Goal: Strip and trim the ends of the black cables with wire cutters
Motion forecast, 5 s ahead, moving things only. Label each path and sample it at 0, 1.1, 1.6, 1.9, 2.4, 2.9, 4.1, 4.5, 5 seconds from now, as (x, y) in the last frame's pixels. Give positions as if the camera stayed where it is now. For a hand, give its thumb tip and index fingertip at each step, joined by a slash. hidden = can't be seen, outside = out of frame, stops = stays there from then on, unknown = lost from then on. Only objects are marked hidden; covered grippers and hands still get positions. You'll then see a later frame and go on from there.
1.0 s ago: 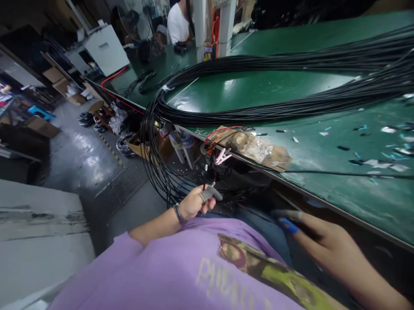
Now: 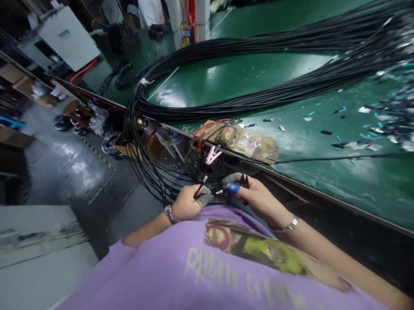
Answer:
black wire cutters: (245, 183) (227, 184) (219, 188) (221, 190) (234, 182) (227, 191) (226, 192) (223, 190) (222, 189)
black cable with stripped ends: (199, 189) (199, 183) (189, 182) (193, 182) (195, 181) (197, 183) (204, 189) stops
left hand: (216, 198)/(206, 202) (212, 186)/(204, 189) (205, 184)/(199, 190) (207, 188)/(207, 197) (209, 186)/(205, 191) (211, 183)/(205, 189) (205, 192)/(205, 195) (205, 198)/(207, 196) (207, 198)/(206, 198)
right hand: (224, 187)/(228, 186) (212, 193)/(215, 185) (210, 189)/(218, 192) (217, 193)/(219, 199) (214, 185)/(219, 174) (217, 191)/(217, 178) (229, 193)/(230, 196) (226, 188)/(227, 192) (225, 188)/(227, 193)

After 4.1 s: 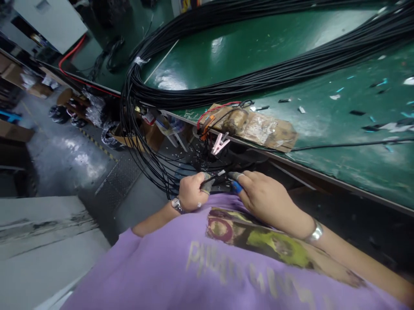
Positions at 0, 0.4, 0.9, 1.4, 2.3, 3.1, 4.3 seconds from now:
black cable with stripped ends: (208, 180) (211, 182) (210, 183) (203, 177) (197, 174) (197, 178) (197, 178)
left hand: (209, 183)/(209, 185) (209, 188)/(211, 187) (211, 189)/(210, 189) (220, 178)/(211, 185) (214, 176)/(208, 182) (217, 180)/(206, 190) (216, 185)/(206, 188)
right hand: (235, 184)/(235, 186) (232, 179)/(233, 183) (231, 179)/(233, 183) (227, 181)/(233, 185) (220, 184)/(224, 181) (209, 180)/(216, 182) (215, 182)/(221, 182)

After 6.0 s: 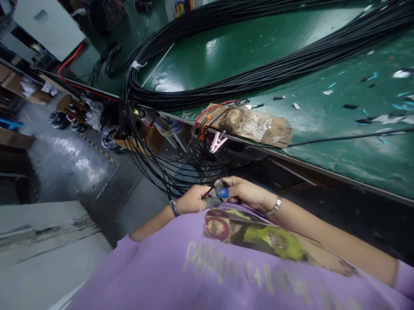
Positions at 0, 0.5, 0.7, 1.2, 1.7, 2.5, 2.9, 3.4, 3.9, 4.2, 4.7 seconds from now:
black wire cutters: (224, 184) (230, 189) (226, 187) (226, 188) (225, 188) (225, 189) (228, 189) (230, 174) (223, 175) (222, 175) (228, 182)
black cable with stripped ends: (207, 192) (198, 185) (201, 188) (202, 190) (202, 189) (201, 189) (200, 186) (200, 185) (199, 183) (199, 183) (196, 180)
left hand: (227, 210)/(212, 204) (220, 192)/(209, 195) (217, 192)/(207, 196) (218, 193)/(204, 197) (218, 194)/(205, 198) (217, 193)/(206, 196) (216, 190)/(208, 194) (221, 195)/(208, 196) (220, 195)/(207, 197) (220, 197)/(206, 196) (210, 188)/(204, 191)
right hand: (215, 192)/(221, 193) (234, 190)/(233, 192) (234, 190)/(234, 193) (233, 191)/(235, 196) (233, 191)/(234, 195) (233, 192)/(234, 196) (232, 192)/(234, 191) (219, 181)/(217, 179) (212, 189)/(210, 181) (212, 189)/(211, 183) (217, 190)/(209, 180)

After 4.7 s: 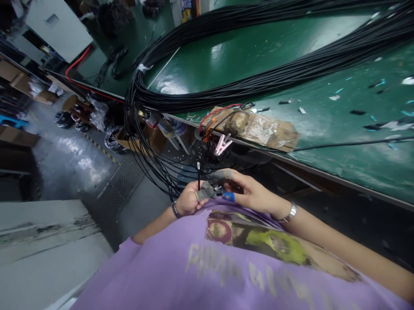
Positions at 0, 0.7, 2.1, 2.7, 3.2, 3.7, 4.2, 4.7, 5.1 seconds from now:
black wire cutters: (232, 185) (223, 195) (231, 161) (229, 161) (229, 160) (233, 175) (231, 176) (226, 181) (220, 182)
black cable with stripped ends: (199, 183) (206, 187) (187, 153) (192, 151) (198, 151) (193, 165) (198, 180) (195, 177) (205, 181)
left hand: (214, 190)/(207, 194) (224, 210)/(211, 205) (203, 157)/(201, 161) (207, 156)/(205, 160) (214, 157)/(209, 162) (215, 173)/(206, 175) (217, 188)/(210, 193) (214, 183)/(208, 189) (208, 182)/(208, 186)
right hand: (221, 193)/(213, 182) (223, 205)/(226, 204) (225, 140)/(224, 157) (226, 139)/(223, 155) (225, 138)/(219, 151) (228, 158)/(221, 171) (214, 178)/(222, 184) (221, 173)/(223, 185) (216, 184)/(220, 192)

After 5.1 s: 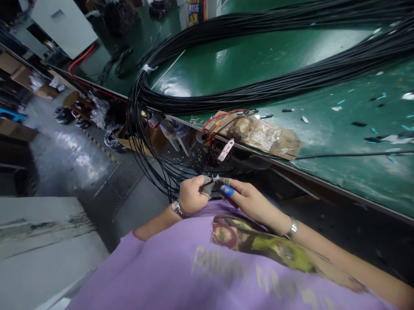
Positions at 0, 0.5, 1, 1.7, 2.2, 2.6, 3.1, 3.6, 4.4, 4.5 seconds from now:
black wire cutters: (222, 186) (220, 186) (221, 187) (219, 187) (222, 186) (230, 187) (229, 195) (235, 187) (234, 185) (237, 183)
black cable with stripped ends: (206, 184) (207, 187) (209, 191) (197, 177) (196, 175) (204, 183) (204, 185) (208, 189) stops
left hand: (209, 185)/(209, 189) (206, 188)/(210, 187) (206, 189)/(211, 189) (214, 183)/(205, 190) (213, 183)/(204, 186) (222, 192)/(212, 195) (220, 193)/(213, 197) (225, 200)/(214, 200) (217, 195)/(213, 198) (219, 195)/(214, 199)
right hand: (218, 188)/(221, 196) (216, 188)/(226, 198) (216, 188)/(221, 196) (215, 191)/(221, 198) (219, 188)/(216, 190) (224, 189)/(223, 193) (228, 199)/(229, 203) (224, 187)/(227, 193) (224, 185)/(226, 190) (224, 182)/(227, 188)

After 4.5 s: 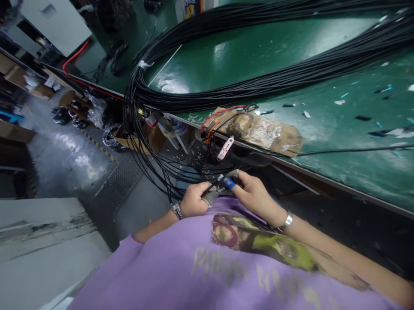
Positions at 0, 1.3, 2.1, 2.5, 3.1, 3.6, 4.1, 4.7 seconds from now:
black wire cutters: (237, 182) (227, 185) (223, 184) (224, 184) (234, 184) (235, 183) (236, 185) (238, 189)
black cable with stripped ends: (209, 189) (211, 190) (198, 176) (200, 176) (214, 191) (204, 183) (203, 183) (206, 185)
left hand: (219, 194)/(214, 198) (210, 191)/(212, 190) (213, 187)/(204, 185) (215, 186)/(207, 187) (212, 195)/(214, 194) (221, 191)/(210, 195) (221, 194)/(210, 197) (224, 196)/(211, 199)
right hand: (224, 181)/(227, 186) (226, 184)/(229, 188) (234, 189)/(222, 185) (229, 186)/(224, 188) (225, 188)/(226, 190) (224, 191)/(225, 189) (222, 191)/(226, 191) (225, 195)/(224, 194)

